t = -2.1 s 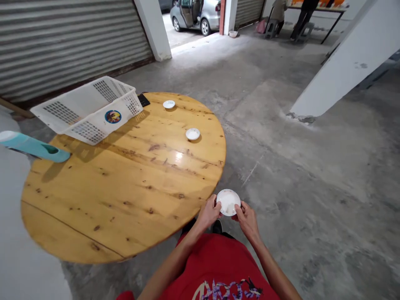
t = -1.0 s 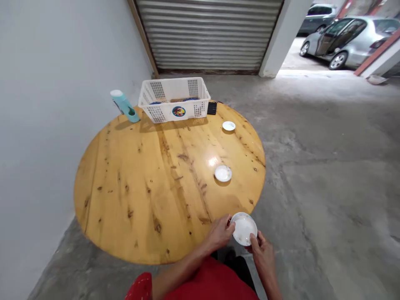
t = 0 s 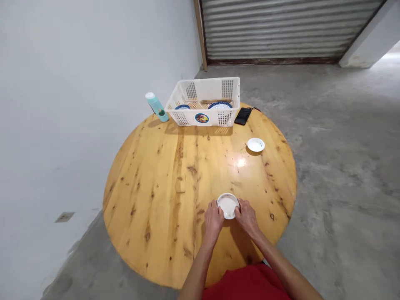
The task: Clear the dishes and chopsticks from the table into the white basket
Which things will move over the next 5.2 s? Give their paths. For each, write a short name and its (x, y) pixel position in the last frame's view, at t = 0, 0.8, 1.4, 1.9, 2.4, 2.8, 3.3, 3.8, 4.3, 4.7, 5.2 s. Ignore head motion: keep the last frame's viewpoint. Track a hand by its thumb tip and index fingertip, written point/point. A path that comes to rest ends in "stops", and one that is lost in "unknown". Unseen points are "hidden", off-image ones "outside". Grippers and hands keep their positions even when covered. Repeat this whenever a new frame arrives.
small white dish: (227, 206) (225, 204) (230, 213) (248, 227) (271, 245) (331, 233) (358, 214) (314, 163) (271, 141) (258, 141) (256, 140)
left hand: (218, 208)/(219, 205) (217, 203)/(214, 199) (226, 214)/(225, 217) (246, 229)/(241, 230) (265, 247)/(265, 248) (326, 233)/(322, 232) (355, 215)/(348, 215) (312, 165)/(307, 167) (269, 143)/(266, 146) (258, 144)/(254, 146) (254, 145)/(251, 147)
right hand: (238, 207)/(236, 201) (235, 205)/(235, 202) (240, 214)/(238, 215) (259, 229)/(255, 227) (283, 251)/(277, 248) (348, 239)/(333, 233) (374, 216)/(356, 212) (323, 161)/(313, 162) (277, 136)/(272, 139) (264, 136)/(260, 138) (259, 134)/(252, 135)

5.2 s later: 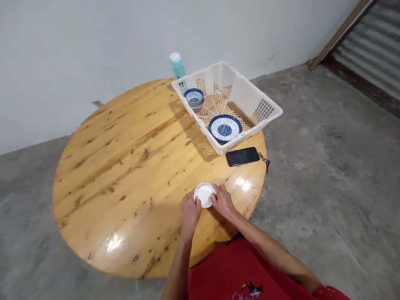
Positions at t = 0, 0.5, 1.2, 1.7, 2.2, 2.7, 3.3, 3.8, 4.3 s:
small white dish: (204, 195) (206, 195) (205, 195) (204, 196) (219, 216) (215, 231) (219, 250) (301, 173) (308, 122)
right hand: (213, 193)/(212, 186) (214, 192)/(213, 184) (211, 189)/(213, 189) (211, 192)/(212, 192) (227, 210)/(223, 208) (218, 229)/(217, 222) (227, 240)/(221, 236) (302, 168)/(298, 170) (311, 120)/(304, 126)

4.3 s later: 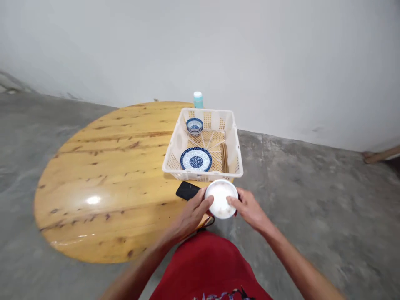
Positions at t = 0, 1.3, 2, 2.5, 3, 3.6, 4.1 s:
small white dish: (221, 198) (213, 131) stops
left hand: (214, 199)/(217, 192) (215, 132)/(212, 132) (213, 133)/(211, 132) unknown

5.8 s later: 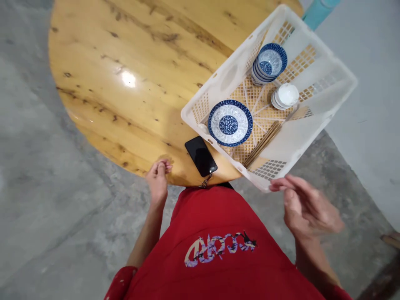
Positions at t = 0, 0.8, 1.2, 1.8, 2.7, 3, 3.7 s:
left hand: (162, 162)/(166, 162) (157, 166)/(163, 163) (157, 168)/(163, 165) (205, 188)/(203, 183) (205, 210)/(201, 201) (200, 213)/(200, 208) (103, 231)/(114, 222)
right hand: (281, 193)/(287, 177) (218, 193)/(215, 188) (211, 193)/(207, 189) (238, 207)/(232, 201) (234, 220)/(227, 216) (224, 224)/(217, 218) (125, 238)/(124, 232)

